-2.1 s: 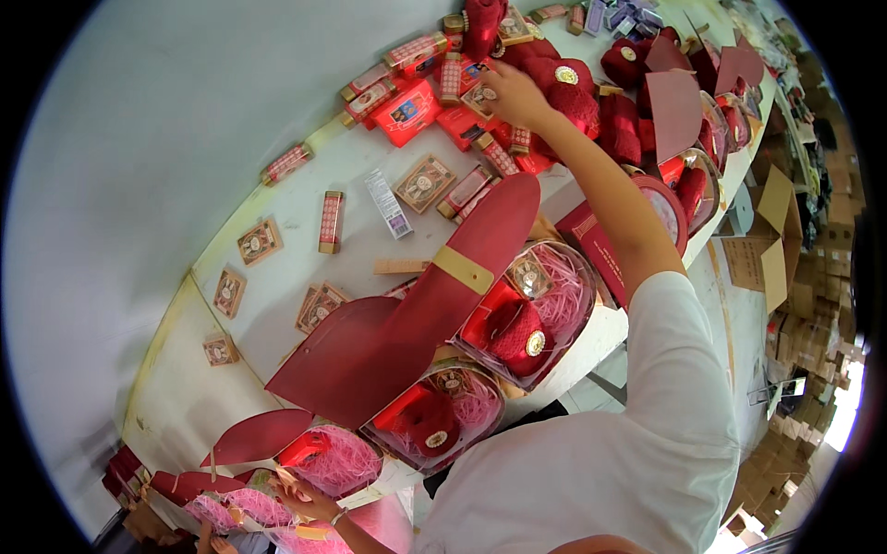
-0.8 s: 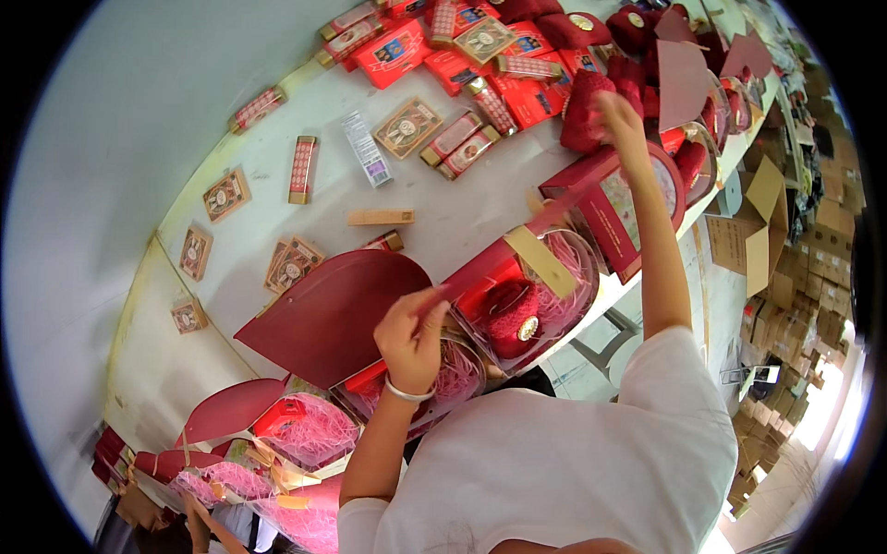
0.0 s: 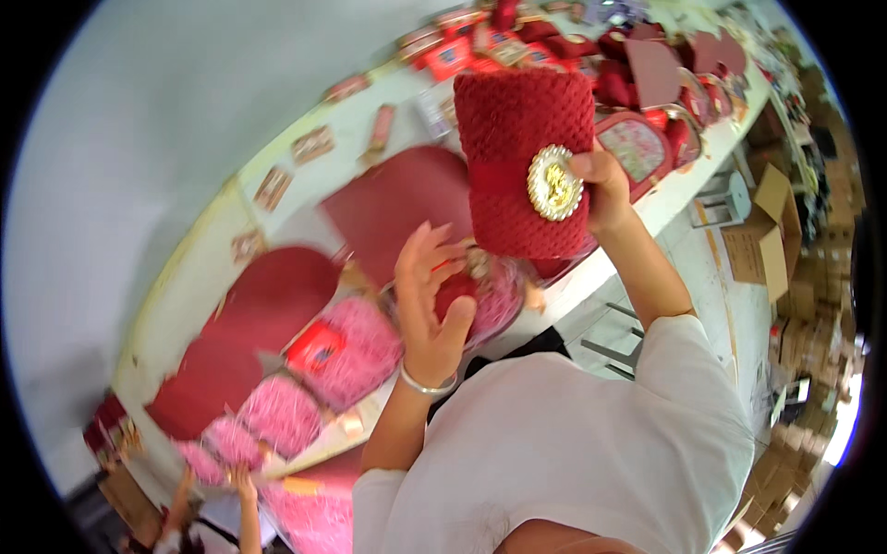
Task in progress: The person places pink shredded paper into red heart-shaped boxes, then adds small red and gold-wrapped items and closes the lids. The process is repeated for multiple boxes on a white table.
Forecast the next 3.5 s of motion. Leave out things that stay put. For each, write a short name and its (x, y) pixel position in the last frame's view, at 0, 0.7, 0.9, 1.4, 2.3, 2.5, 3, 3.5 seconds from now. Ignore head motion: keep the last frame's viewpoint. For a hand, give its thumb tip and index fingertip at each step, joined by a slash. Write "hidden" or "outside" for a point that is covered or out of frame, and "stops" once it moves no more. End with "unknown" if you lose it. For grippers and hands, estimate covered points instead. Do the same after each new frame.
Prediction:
red rolled towel with gold emblem: (524, 163) (340, 365) (350, 362) (350, 373) (335, 372) stops
small gold patterned box: hidden hidden hidden hidden (540, 4) (401, 307) (342, 320) (337, 317)
left hand: (473, 289)/(431, 228) (341, 388)/(302, 376) (350, 372)/(329, 354) (366, 386)/(320, 357) (400, 304)/(342, 288) (450, 323)/(407, 294) (346, 343)/(312, 328) (348, 343)/(333, 326)
right hand: (574, 161)/(528, 113) (357, 368)/(349, 339) (358, 375)/(355, 349) (585, 42)/(587, 30) (530, 15)/(523, 6) (446, 281)/(409, 266) (355, 301)/(346, 287) (346, 310)/(345, 297)

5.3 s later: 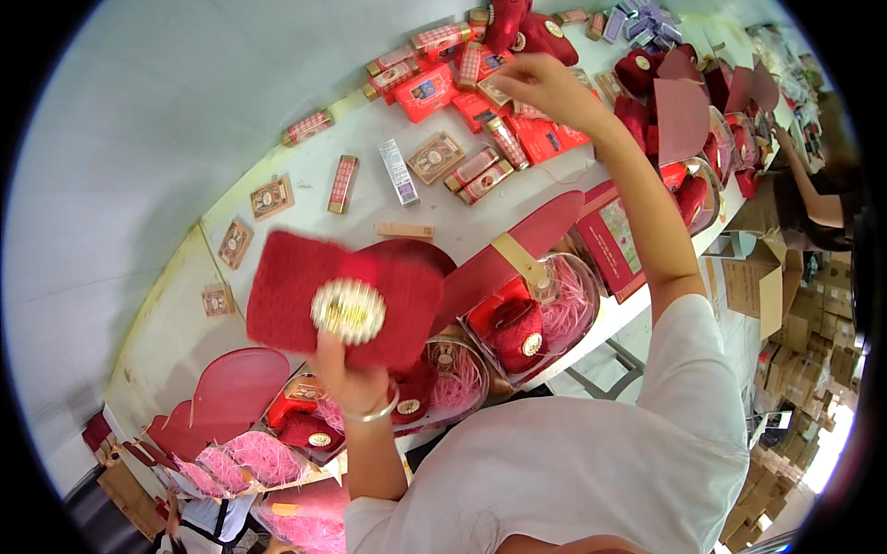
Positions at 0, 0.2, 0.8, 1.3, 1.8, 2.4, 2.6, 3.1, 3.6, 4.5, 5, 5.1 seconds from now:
red rolled towel with gold emblem: (344, 301) (341, 375) (355, 466) (323, 501) (308, 482) (298, 476) (299, 473) (303, 460) (304, 465) (263, 446) (269, 437) (268, 435)
bright red candy box: (546, 137) (545, 132) (536, 153) (301, 497) (252, 495) (225, 437) (238, 430) (246, 436) (253, 430) (240, 438) stops
left hand: (337, 347)/(320, 302) (314, 398)/(322, 361) (308, 482)/(315, 428) (280, 545)/(277, 503) (279, 522)/(257, 489) (278, 496)/(263, 477) (278, 495)/(265, 476) (287, 486)/(273, 470) (287, 489)/(271, 473) (236, 484)/(235, 470) (273, 477)/(248, 469) (270, 470)/(246, 461)
right hand: (493, 98)/(495, 97) (531, 156)/(540, 125) (626, 134)/(568, 121) (314, 495)/(309, 482) (260, 491)/(250, 465) (235, 434)/(226, 411) (251, 429)/(244, 406) (259, 436)/(254, 413) (262, 428)/(260, 408) (260, 485)/(261, 453) (261, 453)/(258, 429) (258, 450)/(264, 430)

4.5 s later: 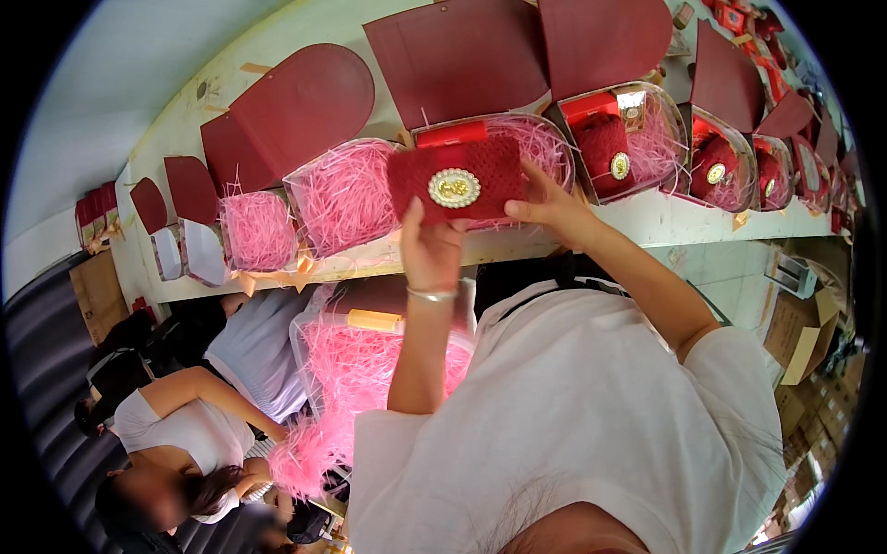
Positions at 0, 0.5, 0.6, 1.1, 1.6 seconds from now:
red rolled towel with gold emblem: (455, 180) (450, 184) (449, 181) (458, 182) (495, 168)
left hand: (418, 198)/(425, 174) (476, 220)/(450, 185) (472, 209)/(450, 173) (458, 193)/(442, 163) (562, 169)/(551, 154)
right hand: (506, 197)/(506, 160) (457, 183)/(458, 154) (451, 179)/(462, 162) (512, 144)/(519, 124) (666, 42)/(656, 23)

